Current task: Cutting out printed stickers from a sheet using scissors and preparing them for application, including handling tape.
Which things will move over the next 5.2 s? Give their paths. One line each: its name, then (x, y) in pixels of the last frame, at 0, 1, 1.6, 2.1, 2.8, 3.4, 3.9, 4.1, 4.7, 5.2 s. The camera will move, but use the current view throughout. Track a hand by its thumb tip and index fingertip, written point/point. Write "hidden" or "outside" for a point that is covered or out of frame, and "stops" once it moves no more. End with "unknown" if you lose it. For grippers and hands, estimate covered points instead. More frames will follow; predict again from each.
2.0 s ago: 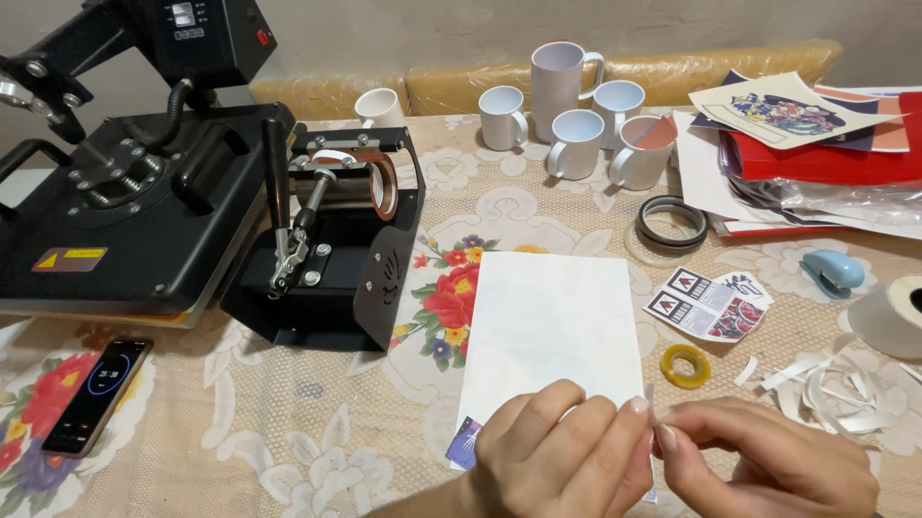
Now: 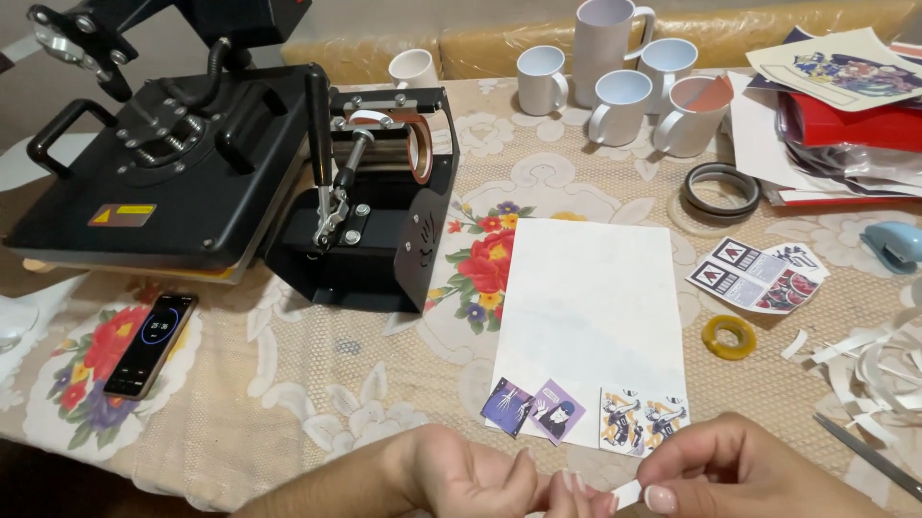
purple skeleton-hands sticker: (507, 406) (506, 397) (648, 323) (649, 331) (650, 332) (611, 336) (534, 332) (509, 322) (510, 348) (538, 365)
purple girl sticker: (555, 410) (555, 410) (555, 410) (555, 410) (555, 410) (555, 410) (548, 408) (545, 405) (592, 376) (586, 377)
small piece of tape: (627, 494) (581, 404) (633, 378) (691, 348) (692, 336) (616, 335) (572, 334) (546, 323) hidden hidden
left hand: (561, 514)/(573, 509) (498, 409)/(495, 413) (670, 322)/(685, 303) (659, 333)/(677, 311) (667, 338)/(681, 315) (623, 337)/(626, 341) (535, 352)/(552, 332) (520, 330)/(512, 273) (541, 353)/(526, 346) (559, 368)/(564, 368)
right hand: (649, 495)/(638, 498) (604, 463)/(593, 411) (681, 360)/(751, 296) (711, 357)/(722, 360) (696, 325)/(717, 337) (698, 351)/(711, 314) (558, 443)/(572, 394) (555, 435)/(566, 391) (599, 381)/(587, 383) (585, 387)/(597, 327)

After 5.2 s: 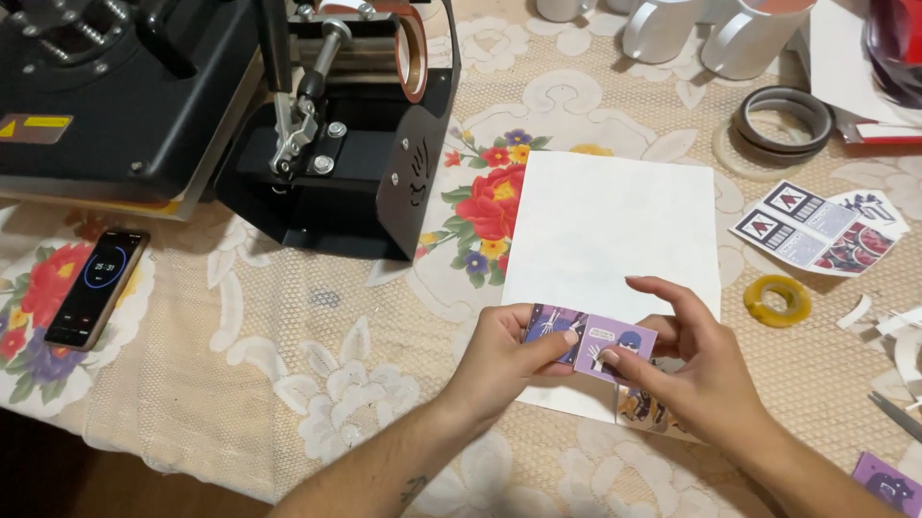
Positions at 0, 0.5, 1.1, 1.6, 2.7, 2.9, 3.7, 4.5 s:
left hand: (577, 334)/(583, 333) (579, 337)/(582, 337) (585, 340)/(591, 335) (583, 341)/(588, 339) (586, 341)/(591, 338) (585, 343)/(591, 341) (588, 346)/(594, 340) (591, 353)/(570, 284)
right hand: (607, 356)/(625, 285) (604, 357)/(624, 293) (604, 357)/(628, 289) (608, 357)/(629, 288) (604, 358)/(630, 295) (604, 358)/(630, 295) (601, 357)/(632, 303) (610, 351)/(641, 298)

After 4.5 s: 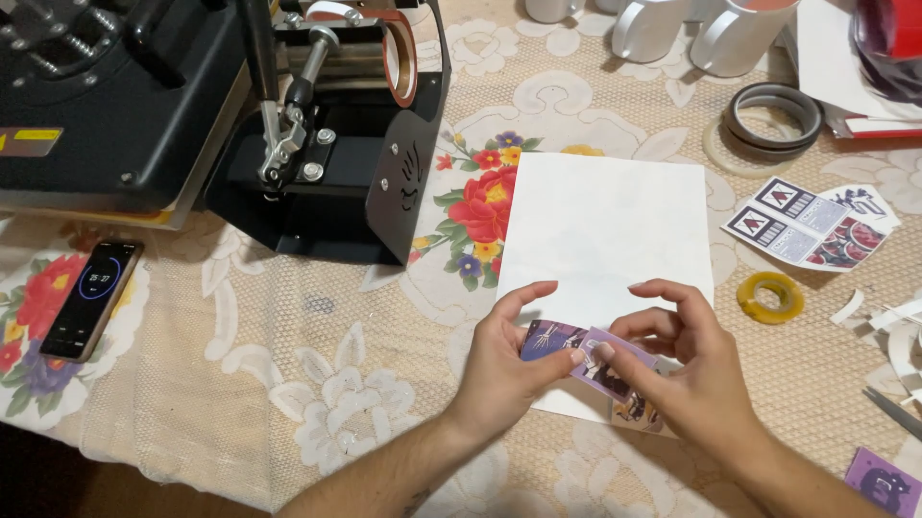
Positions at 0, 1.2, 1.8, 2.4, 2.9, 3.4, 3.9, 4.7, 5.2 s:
purple skeleton-hands sticker: (550, 345) (506, 376) (505, 375) (506, 377) (506, 377) (505, 376) (505, 376) (510, 365) (509, 372)
purple girl sticker: (612, 364) (558, 383) stops
left hand: (582, 354)/(561, 285) (491, 378)/(509, 366) (491, 381)/(509, 365) (490, 381)/(507, 367) (488, 383)/(505, 369) (490, 379)/(507, 369) (489, 378)/(504, 365) (521, 462)/(533, 411) (526, 466)/(539, 409)
right hand: (602, 351)/(632, 297) (569, 351)/(571, 323) (551, 453)/(551, 400) (550, 457)/(551, 402) (547, 455)/(551, 402) (571, 456)/(576, 401) (569, 457)/(577, 402) (657, 458)/(649, 409) (657, 476)/(647, 424)

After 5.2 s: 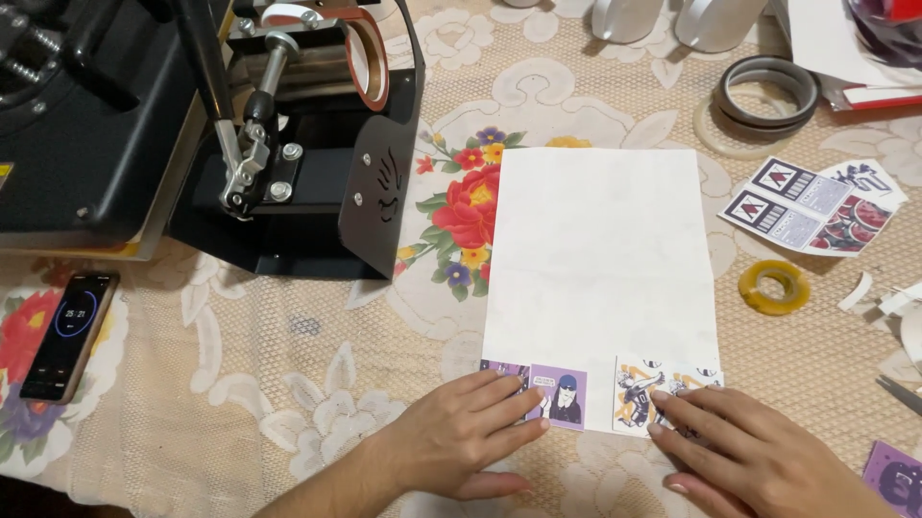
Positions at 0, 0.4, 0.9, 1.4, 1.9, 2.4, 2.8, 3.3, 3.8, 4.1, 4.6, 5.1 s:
printed sheet with red and black designs: (805, 207) (805, 207) (805, 207) (805, 207) (805, 207) (805, 207) (797, 209) (824, 375) (635, 320) (641, 331) (727, 351) (688, 351)
black-handled scissors: (905, 399) (905, 399) (905, 399) (905, 399) (905, 399) (905, 399) (905, 399) (905, 399) outside outside outside outside
left hand: (531, 487)/(540, 425) (532, 489)/(540, 420) (493, 407)/(492, 346) (487, 398)/(488, 341) (472, 365)/(478, 329) (457, 334)/(457, 307) (453, 336)/(461, 320) (919, 508)/(918, 407) (675, 343)/(666, 379) (657, 352)/(677, 380) (747, 389)/(764, 387) (722, 383)/(742, 401)
right hand: (669, 486)/(655, 432) (776, 455)/(760, 415) (714, 461)/(729, 344) (720, 456)/(733, 345) (719, 464)/(741, 342) unknown

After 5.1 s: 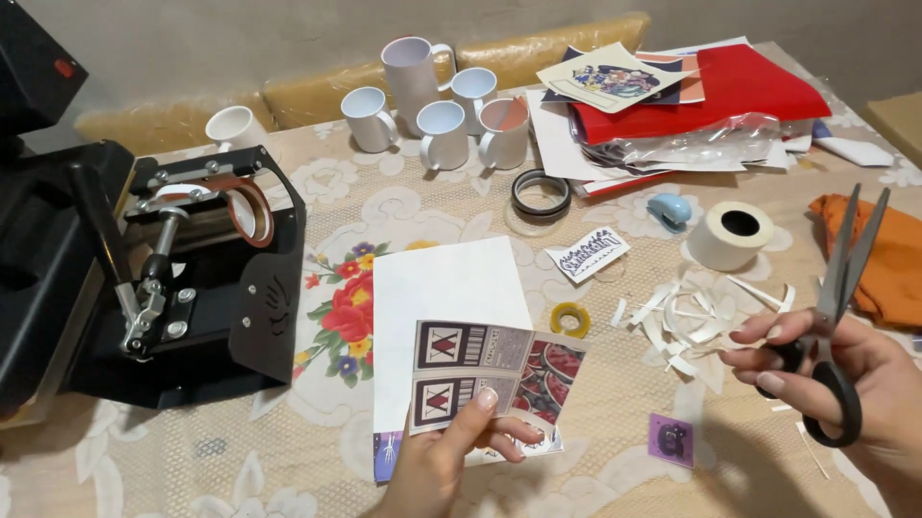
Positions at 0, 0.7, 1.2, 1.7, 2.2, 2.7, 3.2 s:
printed sheet with red and black designs: (493, 380) (509, 389) (459, 390) (349, 381) (330, 381) (330, 383) (337, 385)
black-handled scissors: (821, 328) (822, 325) (677, 397) (726, 378) (790, 377) (803, 375) (821, 354)
left hand: (489, 392)/(517, 403) (515, 417)/(533, 424) (467, 416)/(472, 400) (368, 394)/(347, 368) (359, 393)/(326, 366) (357, 395)/(322, 367) (359, 401)/(334, 371)
right hand: (764, 381)/(778, 347) (751, 373)/(780, 342) (669, 415)/(651, 389) (749, 400)/(733, 390) (815, 406)/(794, 384) (815, 398)/(804, 382) (778, 392)/(786, 360)

